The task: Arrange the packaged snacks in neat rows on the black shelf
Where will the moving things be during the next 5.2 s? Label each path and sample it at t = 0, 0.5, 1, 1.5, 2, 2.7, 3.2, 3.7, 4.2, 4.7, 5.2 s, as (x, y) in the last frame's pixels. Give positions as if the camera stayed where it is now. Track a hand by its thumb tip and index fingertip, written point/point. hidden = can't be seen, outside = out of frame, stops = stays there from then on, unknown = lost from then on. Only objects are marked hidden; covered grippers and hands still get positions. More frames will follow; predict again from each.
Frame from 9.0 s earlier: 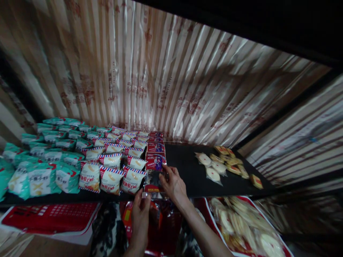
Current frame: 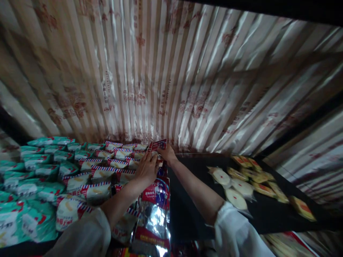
red and silver foil snack packet: hidden hidden hidden hidden hidden hidden outside outside outside (169, 177) (156, 161)
left hand: (158, 165)/(157, 155) (158, 163)/(158, 156) (160, 164)/(159, 157) (162, 168)/(166, 162) outside outside outside outside outside/(165, 245) (166, 239)/(171, 210) (162, 203)/(163, 183)
right hand: (158, 149)/(161, 146) (159, 148)/(160, 146) (155, 150)/(155, 148) (167, 152)/(165, 150) (189, 256)/(183, 256) (182, 244)/(177, 239) outside outside outside (175, 179)/(176, 172) (161, 161)/(164, 153)

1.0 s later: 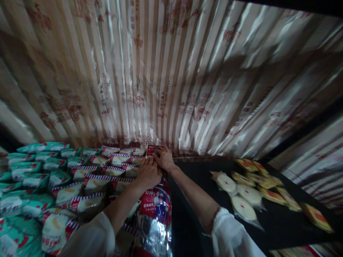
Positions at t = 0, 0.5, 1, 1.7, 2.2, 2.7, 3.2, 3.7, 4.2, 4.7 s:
red and silver foil snack packet: hidden hidden hidden hidden outside outside outside (170, 186) (155, 167) (152, 166)
left hand: (159, 171)/(158, 162) (162, 176)/(166, 169) outside outside outside outside outside outside/(172, 228) (162, 218)/(163, 194) (162, 210)/(159, 187)
right hand: (154, 154)/(154, 152) (167, 157)/(164, 155) outside outside/(180, 254) outside outside outside (176, 189)/(177, 180) (161, 167)/(164, 158) (157, 170)/(159, 163)

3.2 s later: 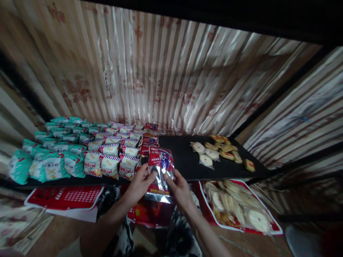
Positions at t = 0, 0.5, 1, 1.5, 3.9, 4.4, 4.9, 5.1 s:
red and silver foil snack packet: (160, 173) (160, 141) (152, 133) stops
left hand: (156, 173)/(154, 166) (155, 163)/(158, 151) (154, 153)/(155, 143) (154, 150)/(153, 141) unknown
right hand: (166, 175)/(165, 170) (162, 138)/(164, 136) (155, 133)/(158, 128) (153, 135)/(154, 132) unknown

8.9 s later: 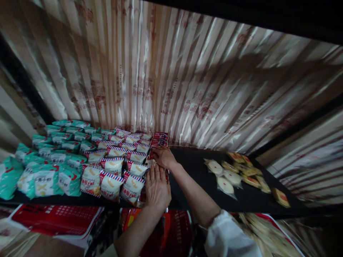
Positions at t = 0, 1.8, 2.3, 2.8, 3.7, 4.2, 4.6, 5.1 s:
orange snack stick packet: hidden (143, 224) (145, 225) (147, 226) outside (224, 240) (200, 172) (181, 155)
left hand: (166, 182)/(162, 168) outside/(151, 255) (154, 255)/(156, 249) (161, 256)/(163, 250) outside (217, 227)/(212, 220) (199, 184)/(190, 171) (185, 168)/(179, 161)
right hand: (155, 154)/(151, 154) (156, 233)/(153, 228) unknown

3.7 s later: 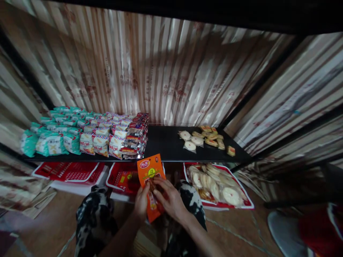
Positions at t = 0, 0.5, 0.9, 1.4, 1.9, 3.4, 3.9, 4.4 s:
orange snack stick packet: (153, 187) (170, 163) (169, 135) (159, 129) stops
orange snack stick packet: (127, 178) (127, 178) hidden hidden hidden hidden hidden (140, 172)
left hand: (151, 181)/(153, 179) (168, 155)/(168, 155) (166, 140)/(162, 134) (160, 135)/(158, 132) (160, 134)/(157, 131) unknown
right hand: (156, 190)/(153, 182) (179, 163)/(178, 158) (175, 137)/(175, 134) (164, 129)/(165, 126) (164, 130)/(165, 127) unknown

